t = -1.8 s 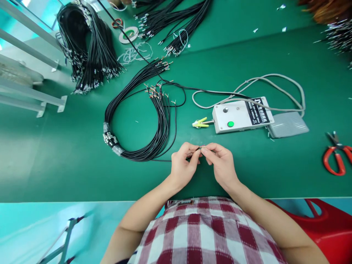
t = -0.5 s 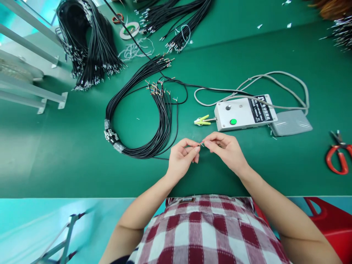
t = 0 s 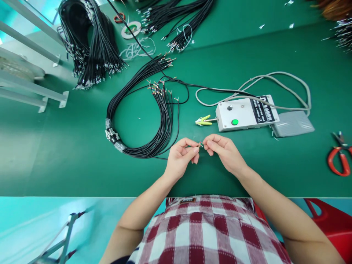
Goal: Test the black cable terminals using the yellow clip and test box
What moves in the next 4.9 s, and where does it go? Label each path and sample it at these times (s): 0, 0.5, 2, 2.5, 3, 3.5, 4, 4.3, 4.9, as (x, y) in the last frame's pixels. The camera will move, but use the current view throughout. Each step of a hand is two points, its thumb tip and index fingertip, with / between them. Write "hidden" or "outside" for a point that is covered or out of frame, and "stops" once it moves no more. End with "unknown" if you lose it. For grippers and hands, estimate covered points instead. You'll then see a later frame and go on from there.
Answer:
right hand: (205, 142)/(204, 146) (198, 144)/(199, 146) (202, 141)/(201, 142) (203, 141)/(202, 144) (202, 145)/(203, 148) (203, 147)/(203, 149) (204, 146)/(207, 150) (204, 148)/(204, 150) (206, 149)/(206, 151)

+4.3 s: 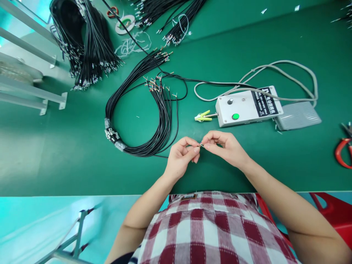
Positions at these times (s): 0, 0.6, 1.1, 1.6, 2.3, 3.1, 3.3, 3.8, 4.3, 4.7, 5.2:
left hand: (201, 147)/(197, 147) (202, 149)/(198, 148) (205, 150)/(200, 150) (202, 147)/(198, 149) (199, 144)/(194, 144) (199, 143)/(197, 139) (198, 140)/(196, 141) (194, 137)/(191, 141) (196, 138)/(193, 142) (198, 141)/(195, 144) (198, 141)/(195, 144)
right hand: (203, 144)/(204, 146) (205, 146)/(206, 147) (209, 146)/(208, 149) (207, 144)/(209, 152) (203, 142)/(201, 139) (196, 142)/(198, 146) (196, 142)/(199, 146) (199, 143)/(199, 144) (200, 138)/(200, 141) (203, 136)/(205, 141) (204, 144)/(204, 146)

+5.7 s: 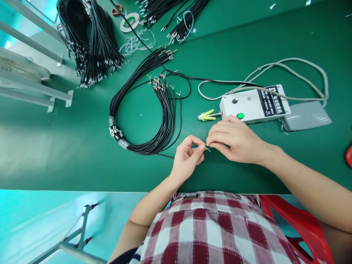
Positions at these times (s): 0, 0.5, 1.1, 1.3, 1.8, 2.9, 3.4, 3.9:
left hand: (206, 144)/(202, 147) (202, 139)/(199, 143) (198, 138)/(197, 141) (202, 141)/(200, 141) (199, 139)/(198, 142) (206, 136)/(203, 139) (203, 138)/(206, 140) (203, 135)/(201, 138)
right hand: (212, 141)/(210, 146) (211, 142)/(212, 146) (201, 142)/(202, 145) (201, 143)/(203, 146) (201, 142)/(201, 144) (214, 138)/(213, 134) (209, 136)/(209, 139) (209, 135)/(209, 135)

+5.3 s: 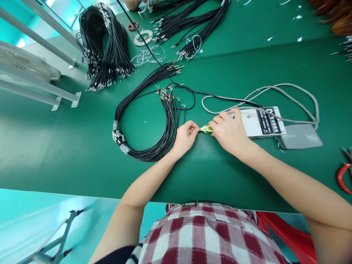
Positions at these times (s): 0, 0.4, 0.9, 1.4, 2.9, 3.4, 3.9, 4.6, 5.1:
taped bundle of black cables: (118, 137) (118, 137) (118, 137) (118, 137) (93, 245) hidden (97, 102) (122, 109) (122, 113)
single black cable: (184, 117) (185, 115) (183, 115) (165, 115) hidden hidden hidden hidden hidden
left hand: (198, 128)/(198, 131) (198, 129)/(199, 131) (193, 131)/(192, 134) (164, 113)/(161, 113) unknown
right hand: (213, 127)/(213, 128) (242, 142)/(240, 138) (241, 144)/(241, 144) (226, 161)/(221, 158) (144, 193)/(129, 186) unknown

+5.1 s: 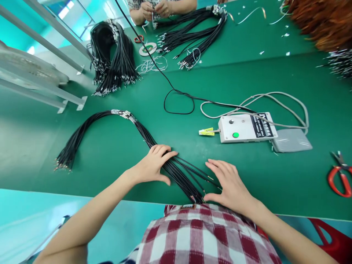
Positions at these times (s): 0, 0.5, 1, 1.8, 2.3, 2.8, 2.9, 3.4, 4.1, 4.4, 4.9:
taped bundle of black cables: (128, 116) (130, 125) stops
single black cable: hidden hidden (175, 154) (159, 165) (159, 164) (160, 163) (160, 163) (160, 163) (160, 165) (161, 164) (163, 165)
left hand: (171, 175)/(174, 154) (190, 163)/(179, 155) (171, 155)/(172, 157) (212, 154)/(207, 156) (212, 155)/(205, 157) (212, 154)/(206, 156) (213, 154)/(207, 156) (212, 154)/(207, 156) (210, 156)/(207, 159) (210, 152)/(205, 155) (208, 156)/(202, 152)
right hand: (205, 195)/(205, 165) (220, 167)/(218, 155) (222, 167)/(218, 156) (214, 152)/(212, 152) (211, 150)/(210, 153) (216, 149)/(213, 153) (215, 149)/(213, 153) (212, 151)/(211, 157) (210, 158)/(209, 159) (212, 155)/(211, 153) (205, 153)/(203, 154)

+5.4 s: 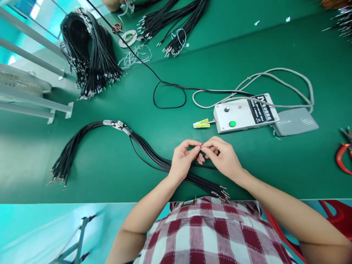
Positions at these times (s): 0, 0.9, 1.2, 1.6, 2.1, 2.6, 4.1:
single black cable: (154, 168) (151, 171) (144, 169) (144, 166) (144, 166) (144, 166) (150, 117)
left hand: (203, 147)/(201, 146) (195, 145)/(197, 147) (188, 130)/(188, 132) (188, 125)/(189, 127) (191, 124)/(191, 126) (191, 124)/(191, 126) (138, 86)/(143, 90)
right hand: (202, 148)/(202, 151) (201, 144)/(204, 146) (206, 126)/(206, 122) (207, 120)/(209, 125) (205, 122)/(207, 124) (204, 124)/(206, 123) (231, 147)/(227, 141)

